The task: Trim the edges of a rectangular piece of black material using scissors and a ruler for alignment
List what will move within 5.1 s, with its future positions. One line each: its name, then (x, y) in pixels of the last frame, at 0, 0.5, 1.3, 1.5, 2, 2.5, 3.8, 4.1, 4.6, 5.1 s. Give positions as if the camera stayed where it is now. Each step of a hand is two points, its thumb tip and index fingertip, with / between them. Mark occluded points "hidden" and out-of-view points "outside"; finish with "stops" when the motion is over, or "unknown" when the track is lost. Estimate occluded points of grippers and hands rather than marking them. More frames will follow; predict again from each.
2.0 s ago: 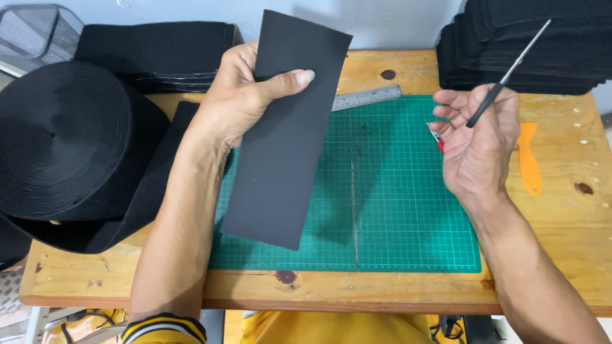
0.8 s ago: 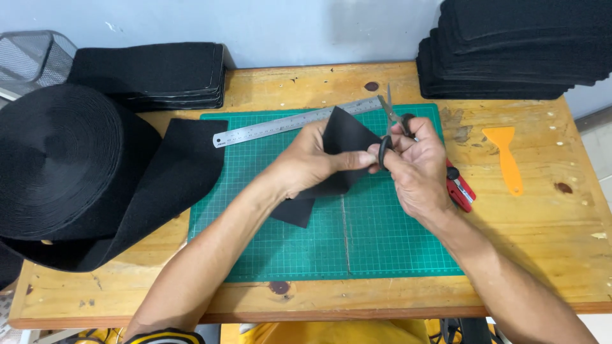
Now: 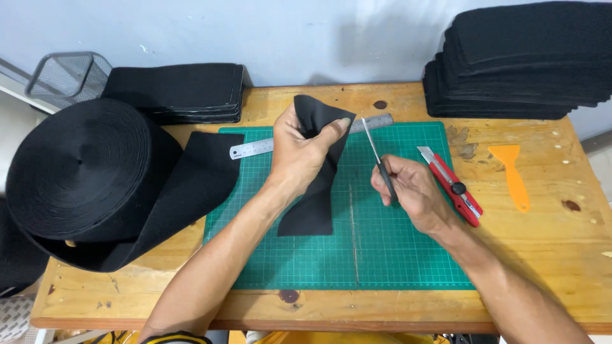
rectangular piece of black fabric: (323, 172) (328, 173) (330, 175) (330, 175) (345, 184) (353, 187) (352, 187) (350, 187) (348, 188) (341, 186)
left hand: (342, 120)/(326, 123) (349, 126)/(332, 128) (355, 128)/(337, 131) (355, 127)/(337, 130) (365, 135)/(349, 142) (368, 132)/(351, 139) (365, 139)/(351, 144) stops
right hand: (370, 180)/(376, 192) (367, 180)/(374, 193) (366, 180)/(372, 193) (368, 178)/(374, 193) (364, 183)/(368, 194) (357, 181)/(364, 196) (361, 183)/(362, 199) (363, 185)/(364, 197) stops

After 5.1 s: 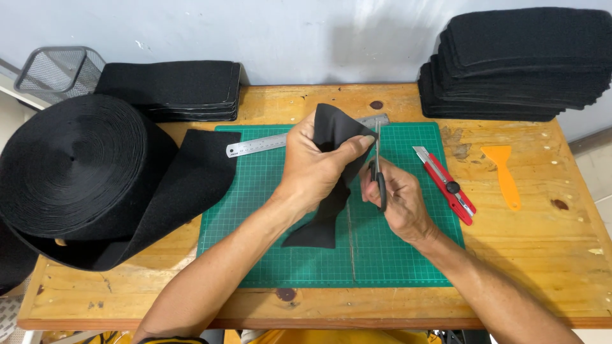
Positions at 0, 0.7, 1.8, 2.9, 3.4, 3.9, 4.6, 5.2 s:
rectangular piece of black fabric: (340, 183) (327, 188) (308, 181) (310, 182) (307, 182) (309, 183) (306, 183) (305, 178)
black-handled scissors: (378, 165) (375, 167) (368, 172) (368, 171) (367, 171) (368, 171) (366, 173) (375, 164)
left hand: (366, 137)/(351, 139) (361, 138)/(347, 138) (350, 140)/(343, 133) (350, 141)/(342, 135) (347, 139)/(342, 130) (349, 139)/(343, 132) (346, 140)/(336, 137) (343, 132)/(335, 127)
right hand: (364, 184)/(362, 197) (363, 186)/(362, 197) (359, 191)/(363, 205) (360, 190)/(361, 204) (357, 193)/(363, 205) (360, 191)/(361, 204) (357, 197)/(363, 209) (366, 187)/(371, 199)

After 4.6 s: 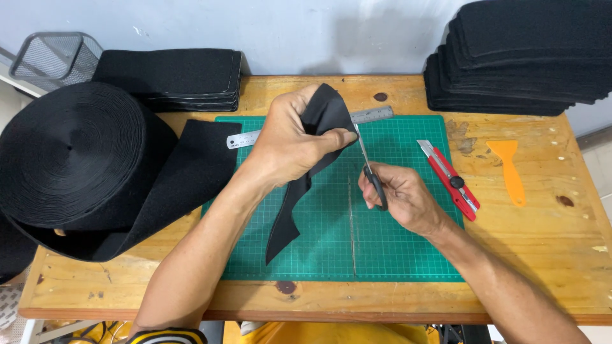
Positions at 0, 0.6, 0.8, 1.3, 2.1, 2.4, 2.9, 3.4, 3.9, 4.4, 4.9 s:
rectangular piece of black fabric: (308, 176) (306, 170) (320, 165) (341, 175) (347, 183) (337, 178) (342, 184) (338, 184) (339, 184) (335, 183) (331, 183)
black-handled scissors: (369, 166) (378, 157) (392, 146) (394, 149) (379, 159) stops
left hand: (350, 132)/(339, 128) (347, 124)/(339, 119) (353, 122)/(342, 112) (367, 121)/(353, 116) (374, 129)/(355, 130) (372, 120)/(350, 120) (366, 128)/(349, 130) (365, 130)/(348, 130) (363, 131)/(347, 132) (362, 131)/(346, 131) (365, 135)/(351, 134)
right hand: (360, 190)/(365, 203) (369, 181)/(374, 193) (383, 162)/(381, 183) (389, 163)/(377, 180) (371, 176)/(370, 190) (371, 177)/(364, 190) (368, 180)/(365, 193) stops

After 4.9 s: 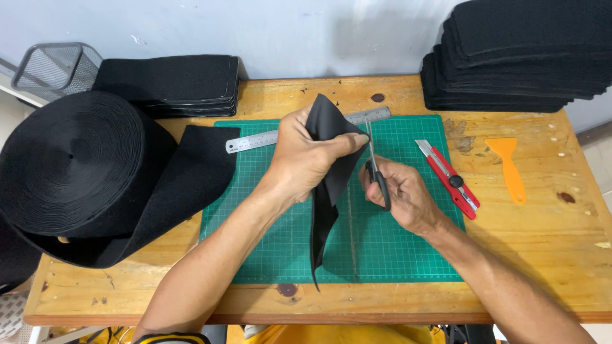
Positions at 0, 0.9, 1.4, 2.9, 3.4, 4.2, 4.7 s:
rectangular piece of black fabric: (329, 185) (317, 182) (317, 183) (311, 182) (308, 182) (301, 182) (299, 181)
black-handled scissors: (373, 162) (370, 166) (371, 166) (368, 168) (367, 168) (365, 172) (363, 173)
left hand: (362, 137)/(347, 137) (354, 140)/(340, 136) (353, 141)/(340, 135) (348, 139)/(335, 135) (345, 144)/(332, 138) stops
right hand: (364, 184)/(364, 195) (363, 187)/(367, 200) (367, 189)/(365, 200) (359, 191)/(369, 203) (362, 194)/(370, 202) (362, 189)/(366, 208) (357, 194)/(364, 206)

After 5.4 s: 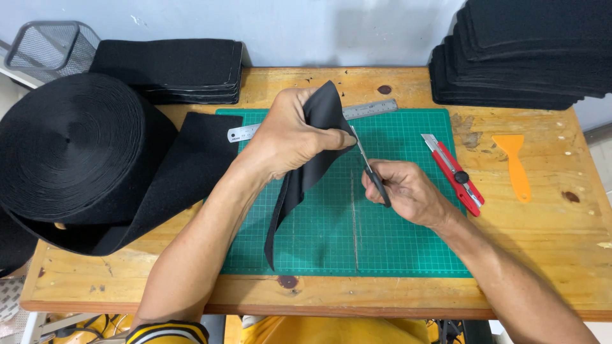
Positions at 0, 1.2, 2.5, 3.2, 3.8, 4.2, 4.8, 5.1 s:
rectangular piece of black fabric: (304, 172) (305, 172) (353, 178) (348, 178) (333, 174) (309, 169) (308, 173) (307, 184)
black-handled scissors: (368, 166) (367, 167) (382, 154) (378, 153) (393, 147) (376, 158) (384, 143) (383, 136)
left hand: (348, 138)/(338, 130) (349, 139)/(340, 131) (373, 121)/(361, 123) (371, 119)/(360, 120) (371, 129)/(355, 124) (361, 134)/(344, 120) (352, 140)/(334, 118) (376, 163)/(350, 99)
right hand: (361, 191)/(370, 202) (360, 189)/(370, 202) (363, 169)/(362, 182) (367, 170)/(370, 186) (386, 157)/(383, 180) (369, 182)/(384, 194) (375, 164)/(391, 166) (381, 160)/(405, 138)

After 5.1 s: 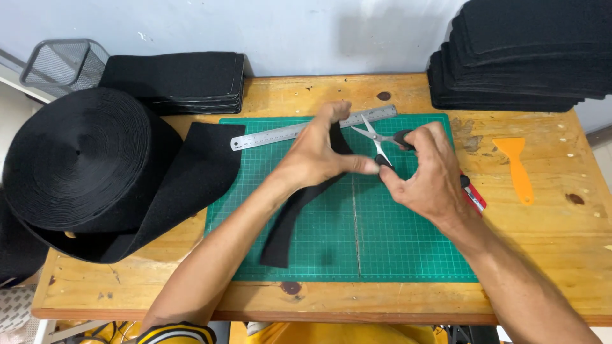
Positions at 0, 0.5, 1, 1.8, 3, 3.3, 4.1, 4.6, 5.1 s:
rectangular piece of black fabric: (308, 191) (323, 191) (332, 185) (338, 172) (324, 180) (317, 174) (320, 179) (322, 180) (348, 193)
black-handled scissors: (382, 142) (374, 149) (405, 124) (438, 112) (392, 147) (383, 157) (380, 159) (380, 159) (385, 161)
left hand: (375, 169)/(349, 106) (350, 120)/(340, 108) (344, 127)/(333, 101) (347, 117)/(332, 98) (361, 128)/(363, 128) (345, 114)/(352, 111) (352, 122)/(360, 119) (355, 124)/(361, 124) (373, 132)/(378, 130)
right hand: (381, 165)/(403, 144) (373, 170)/(399, 148) (390, 144)/(411, 131) (415, 129)/(435, 122) (381, 161)/(382, 157) (375, 176)/(381, 183) (372, 175)/(382, 187) (370, 178)/(378, 189) (368, 181)/(372, 184)

